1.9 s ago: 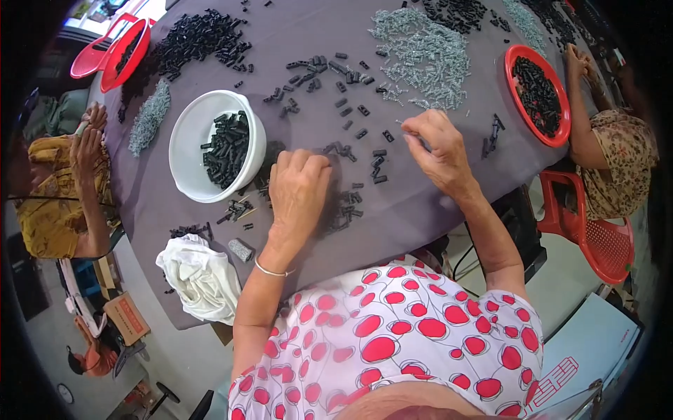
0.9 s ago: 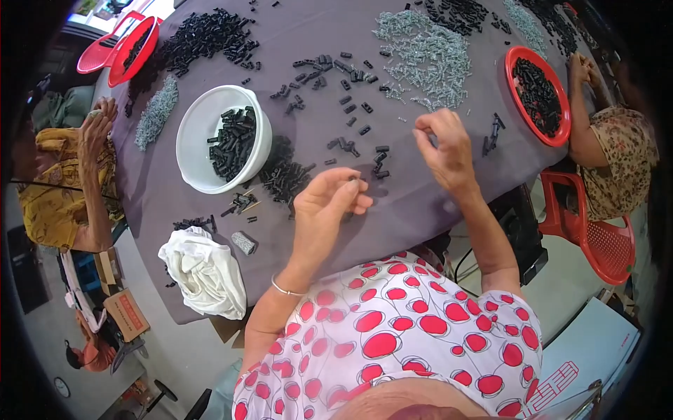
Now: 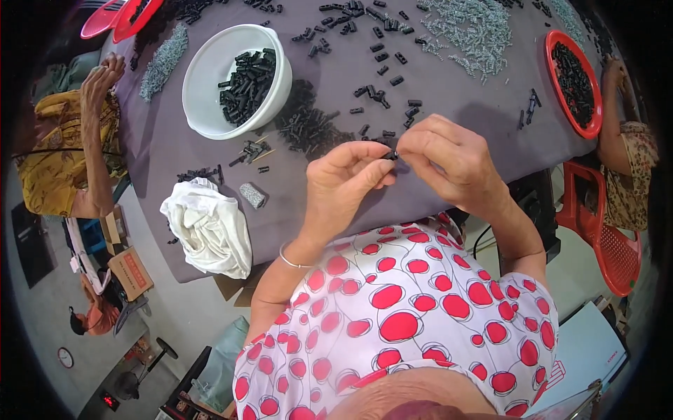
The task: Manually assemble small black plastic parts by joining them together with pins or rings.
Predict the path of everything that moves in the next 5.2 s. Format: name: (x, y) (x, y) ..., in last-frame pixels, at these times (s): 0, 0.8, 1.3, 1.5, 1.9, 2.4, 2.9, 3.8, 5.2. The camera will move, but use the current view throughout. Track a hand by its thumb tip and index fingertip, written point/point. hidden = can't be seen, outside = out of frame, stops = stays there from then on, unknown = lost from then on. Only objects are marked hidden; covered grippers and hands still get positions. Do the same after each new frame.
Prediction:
small black plastic tube: (391, 156) (390, 195) (372, 165) (371, 158) (379, 151) (385, 156) (385, 160) (396, 153) (396, 161)
small black plastic pin: hidden hidden hidden (389, 121) (388, 146) (389, 151) (389, 155) hidden hidden
left hand: (383, 165)/(385, 150) (380, 199)/(388, 190) (359, 170)/(368, 158) (359, 164)/(367, 154) (367, 159)/(376, 148) (371, 162)/(380, 154) (378, 164)/(384, 158) (382, 150)/(397, 144) (375, 156)/(392, 165)
right hand: (412, 154)/(407, 147) (416, 168)/(408, 145) (396, 136)/(386, 128) (391, 129)/(384, 118) (396, 150)/(394, 137) (399, 153)/(398, 145) (398, 157)/(397, 149) (392, 164)/(396, 136) (397, 165)/(401, 148)

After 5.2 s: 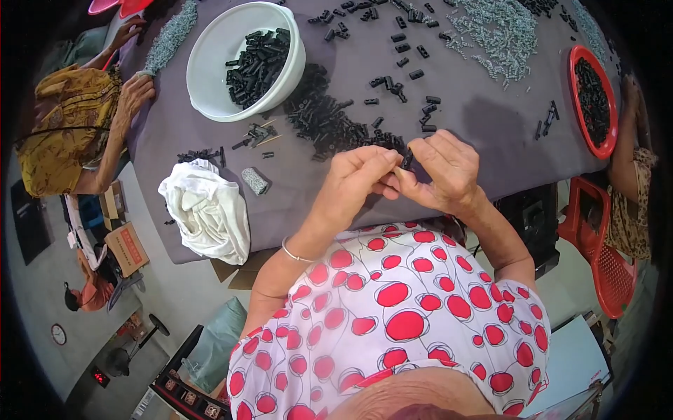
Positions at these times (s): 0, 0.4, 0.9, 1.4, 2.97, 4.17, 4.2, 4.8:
small black plastic tube: (407, 160) (406, 177) hidden hidden hidden hidden hidden hidden
small black plastic tube: hidden hidden hidden hidden (391, 143) (382, 161) (381, 160) (385, 152)
left hand: (387, 153)/(402, 163) (399, 176)/(407, 182) (337, 135)/(338, 131) (283, 94)/(269, 79) (389, 152)/(383, 141) (372, 168)/(374, 156) (370, 167)/(371, 154) (375, 157)/(374, 146)
right hand: (408, 163)/(414, 147) (400, 178)/(415, 176) (423, 125)/(425, 101) (416, 118)/(416, 106) (437, 137)/(440, 132) (416, 114)/(418, 109) (415, 114)/(417, 110) (411, 147)/(410, 138)

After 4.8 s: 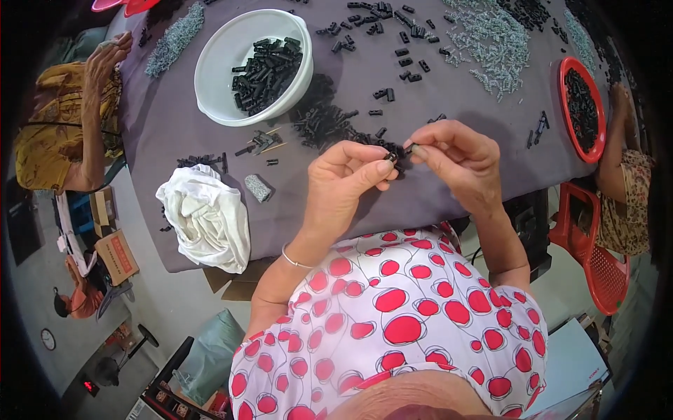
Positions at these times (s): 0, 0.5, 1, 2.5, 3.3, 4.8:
left hand: (382, 164)/(380, 153) (393, 172)/(390, 160) (393, 172)/(389, 165) (392, 153)/(402, 151) (383, 149)/(396, 153) (314, 100)/(304, 86)
right hand: (416, 154)/(415, 145) (418, 162)/(418, 156) (412, 165)/(414, 156) (396, 159)/(405, 140) (398, 159)/(403, 141) (460, 123)/(457, 113)

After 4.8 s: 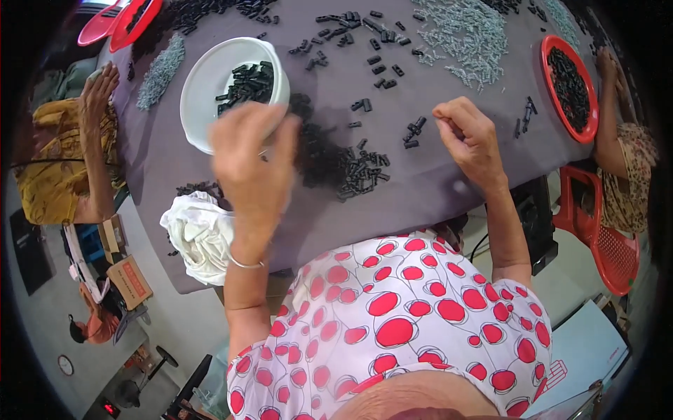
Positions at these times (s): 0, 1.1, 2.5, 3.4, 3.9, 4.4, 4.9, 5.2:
small black plastic tube: hidden (385, 115) (379, 148) (386, 159) (388, 207) (353, 182) (366, 171) (374, 173)
small black plastic pin: hidden hidden hidden hidden hidden (367, 129) (377, 164) (381, 170)
left hand: (291, 123)/(279, 111) (378, 121)/(373, 111) (361, 144)/(370, 133) (366, 157)/(376, 151) (378, 210)/(387, 204) (339, 186)/(353, 182) (354, 176)/(361, 170) (366, 182)/(371, 172)
right hand: (443, 123)/(438, 113) (433, 75)/(434, 72) (408, 148)/(409, 140) (403, 162)/(401, 147) (401, 208)/(394, 200) (373, 130)/(370, 123) (390, 163)/(386, 153) (396, 169)/(391, 161)

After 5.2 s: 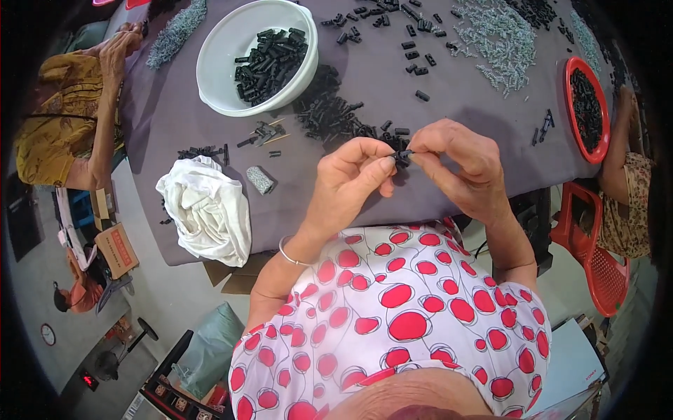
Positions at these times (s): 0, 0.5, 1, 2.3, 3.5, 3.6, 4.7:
small black plastic tube: (395, 156) (399, 158) (393, 155) (405, 149) (274, 98) (244, 79) hidden
left hand: (387, 164)/(392, 155) (394, 165)/(396, 159) (391, 162)/(388, 160) (395, 141)/(402, 145) (285, 110)/(275, 105) (250, 86)/(239, 85) (385, 162)/(387, 149)
right hand: (420, 154)/(418, 146) (424, 160)/(421, 150) (411, 155)/(408, 147) (400, 157)/(408, 127) (440, 135)/(440, 127) (429, 138)/(429, 131) (468, 103)/(473, 94)

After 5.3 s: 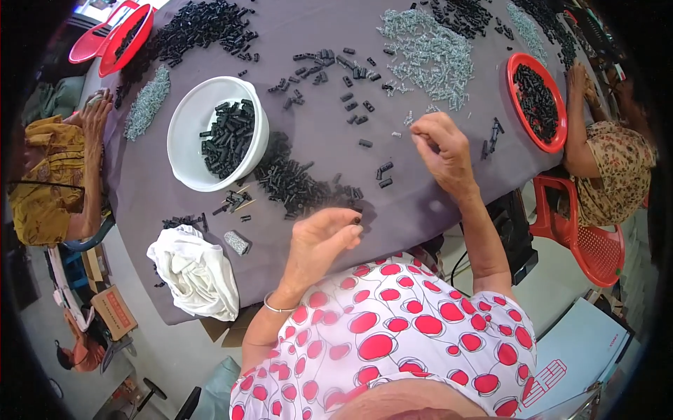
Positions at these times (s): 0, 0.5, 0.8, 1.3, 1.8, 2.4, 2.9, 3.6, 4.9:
small metal spring: (396, 133) (396, 133) (396, 133) (396, 133) (399, 142) (384, 183) (386, 170) (397, 145) (392, 149)
left hand: (355, 229)/(356, 218) (351, 228)/(353, 216) (352, 225)/(354, 213) (352, 224)/(351, 212) (378, 206)/(381, 195) (374, 186)/(372, 183) (373, 159)/(377, 177) (372, 147)/(377, 157) (378, 157)/(373, 156)
right hand: (417, 135)/(416, 127) (405, 139)/(403, 136) (400, 135)/(399, 130) (427, 148)/(427, 139) (404, 146)/(406, 143) (391, 182)/(389, 178) (390, 171)/(392, 165) (400, 150)/(396, 143) (391, 147)/(383, 147)

